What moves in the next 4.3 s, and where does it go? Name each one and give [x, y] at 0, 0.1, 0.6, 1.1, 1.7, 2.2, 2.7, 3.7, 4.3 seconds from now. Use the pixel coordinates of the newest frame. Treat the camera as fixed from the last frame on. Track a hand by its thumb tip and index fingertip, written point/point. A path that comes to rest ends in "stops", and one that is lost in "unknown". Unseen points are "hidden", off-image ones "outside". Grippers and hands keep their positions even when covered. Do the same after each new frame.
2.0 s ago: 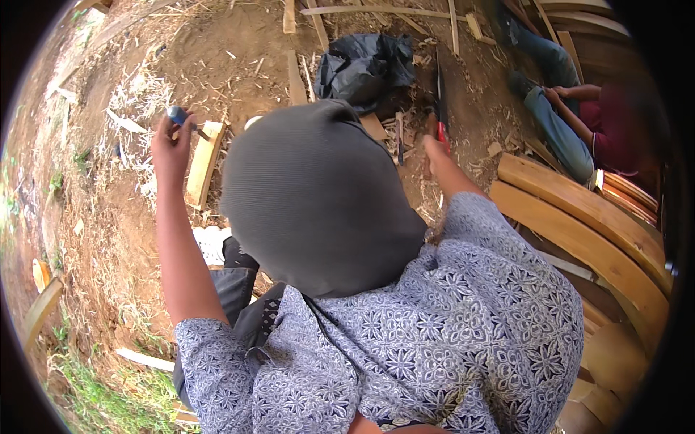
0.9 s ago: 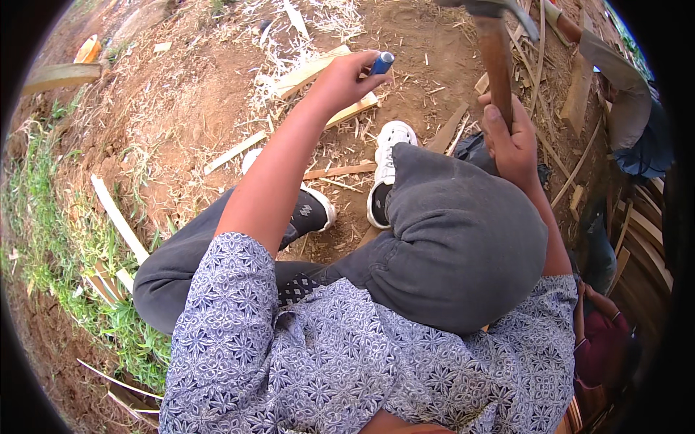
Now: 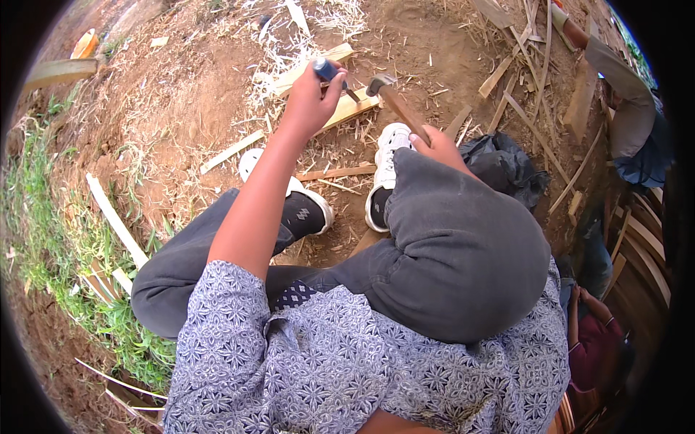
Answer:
blue-handled chisel: [335, 79] [330, 82] [347, 80] [353, 79] [357, 79] [357, 77] [358, 76] [366, 74] [368, 66]
claw hammer with wooden handle: [402, 111] [395, 115] [390, 119] [389, 121] [387, 120] [387, 121] [387, 122] [405, 106] [444, 87]
left hand: [343, 75]/[338, 70] [334, 79]/[331, 71] [354, 87]/[351, 77] [362, 87]/[358, 76] [362, 85]/[359, 76] [362, 83]/[357, 75] [364, 83]/[359, 75] [379, 85]/[366, 76] [381, 79]/[367, 67]
right hand: [412, 137]/[416, 138] [405, 139]/[410, 140] [399, 144]/[402, 144] [397, 146]/[398, 147] [395, 146]/[395, 143] [394, 147]/[395, 143] [394, 147]/[395, 144] [412, 134]/[410, 134] [455, 115]/[448, 109]

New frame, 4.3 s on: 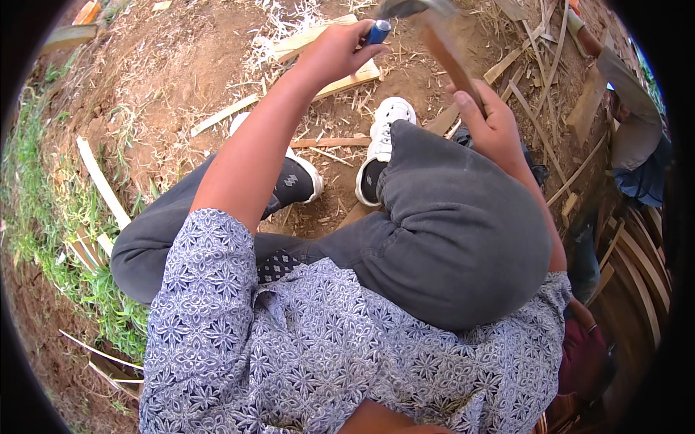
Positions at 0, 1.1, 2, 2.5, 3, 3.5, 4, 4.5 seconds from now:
blue-handled chisel: [374, 37] [331, 47] [345, 48] [350, 47] [353, 46] [356, 46] stops
claw hammer with wooden handle: [451, 63] [391, 94] stops
left hand: [386, 51]/[373, 39] [338, 49]/[340, 43] [353, 53]/[351, 46] [356, 56]/[355, 46] [360, 55]/[357, 46] [362, 55]/[358, 45] stops
right hand: [460, 92]/[453, 86] [398, 118]/[395, 115] [396, 119]/[393, 119] stops

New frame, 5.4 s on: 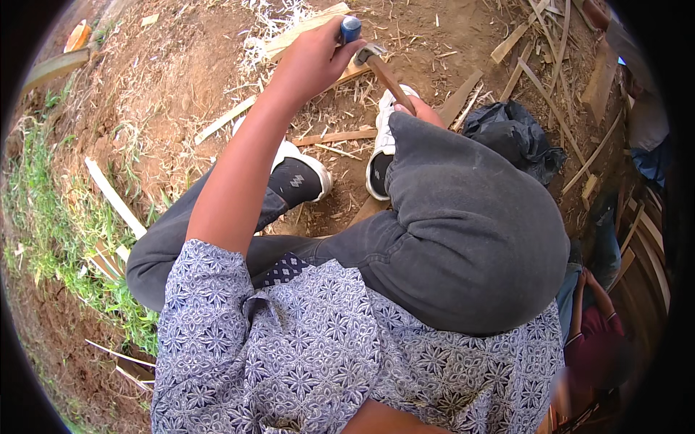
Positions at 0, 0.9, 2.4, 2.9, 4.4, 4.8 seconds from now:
blue-handled chisel: [351, 34] [357, 29] [316, 45] [325, 40] [346, 30] [347, 33]
claw hammer with wooden handle: [389, 80] [465, 21] [389, 80] [389, 81] [507, 25] [433, 44]
left hand: [358, 45]/[351, 32] [369, 43]/[359, 30] [324, 45]/[320, 35] [338, 42]/[331, 33] [356, 43]/[348, 30] [359, 47]/[350, 33]
right hand: [398, 109]/[395, 110] [476, 72]/[462, 57] [402, 103]/[399, 103] [401, 103]/[400, 107] [487, 59]/[461, 49] [467, 65]/[454, 64]

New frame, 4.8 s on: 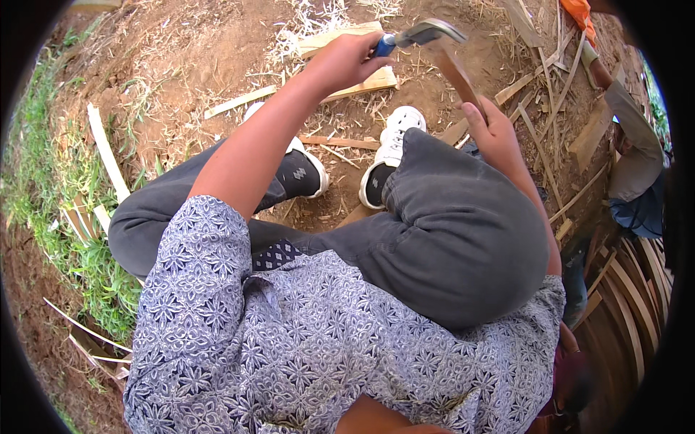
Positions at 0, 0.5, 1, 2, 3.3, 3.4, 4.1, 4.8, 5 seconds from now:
blue-handled chisel: [382, 49] [379, 52] [323, 50] [357, 53] [372, 50] [369, 53] [382, 52] [341, 57] [313, 57]
claw hammer with wooden handle: [456, 76] [477, 64] [401, 99] [400, 99] [408, 96] [453, 73] [484, 67] [423, 77] [392, 96]
left hand: [389, 63]/[384, 50] [385, 66]/[382, 54] [331, 49]/[332, 42] [366, 60]/[364, 49] [377, 62]/[372, 51] [376, 65]/[372, 54] [388, 66]/[383, 52] [350, 60]/[350, 54] [316, 52]/[313, 48]
right hand: [481, 99]/[468, 96] [468, 93]/[460, 94] [407, 121]/[404, 123] [406, 121]/[402, 123] [414, 121]/[410, 125] [454, 104]/[442, 106] [478, 105]/[469, 100] [427, 103]/[424, 104] [395, 120]/[392, 123]

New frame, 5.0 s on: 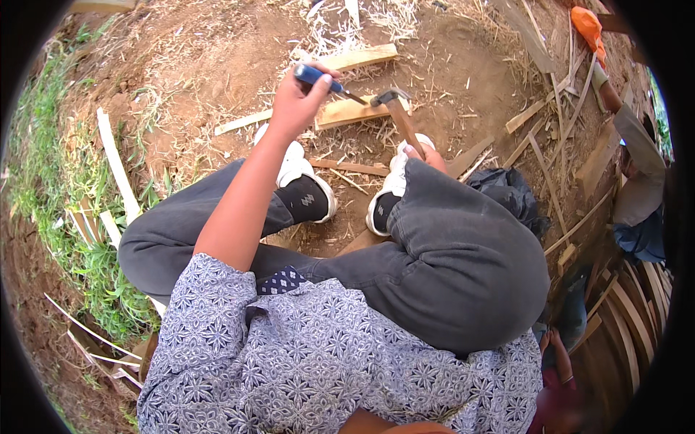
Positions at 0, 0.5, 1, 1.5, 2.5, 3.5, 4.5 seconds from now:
blue-handled chisel: [328, 84] [348, 81] [361, 82] [365, 84] [379, 84] [371, 82] [340, 82]
claw hammer with wooden handle: [404, 124] [403, 126] [401, 126] [401, 126] [480, 105] [485, 93] [406, 131]
left hand: [331, 79]/[328, 73] [361, 84]/[353, 79] [373, 89]/[369, 82] [376, 92]/[373, 84] [386, 97]/[377, 85] [383, 97]/[375, 85] [353, 87]/[350, 79]
right hand: [407, 149]/[403, 151] [405, 151]/[402, 152] [405, 151]/[402, 153] [405, 152]/[401, 153] [484, 143]/[469, 135] [476, 133]/[462, 127] [409, 155]/[405, 153]

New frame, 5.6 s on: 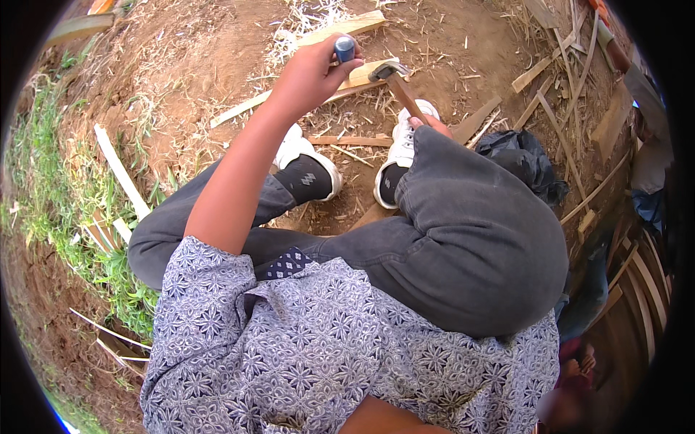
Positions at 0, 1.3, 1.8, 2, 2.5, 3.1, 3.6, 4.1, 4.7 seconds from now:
blue-handled chisel: [345, 53] [358, 49] [301, 65] [279, 64] [317, 55] [325, 58] [335, 54] [341, 52] [344, 52]
claw hammer with wooden handle: [404, 97] [499, 46] [403, 88] [398, 95] stops
left hand: [360, 64]/[354, 54] [366, 63]/[361, 51] [305, 62]/[306, 55] [274, 58]/[274, 53] [327, 60]/[327, 53] [336, 64]/[335, 56] [348, 67]/[344, 59] [354, 64]/[349, 56] [353, 64]/[350, 56]
right hand: [412, 119]/[410, 119] [476, 91]/[462, 83] [412, 114]/[415, 118] [405, 120]/[406, 120] stops

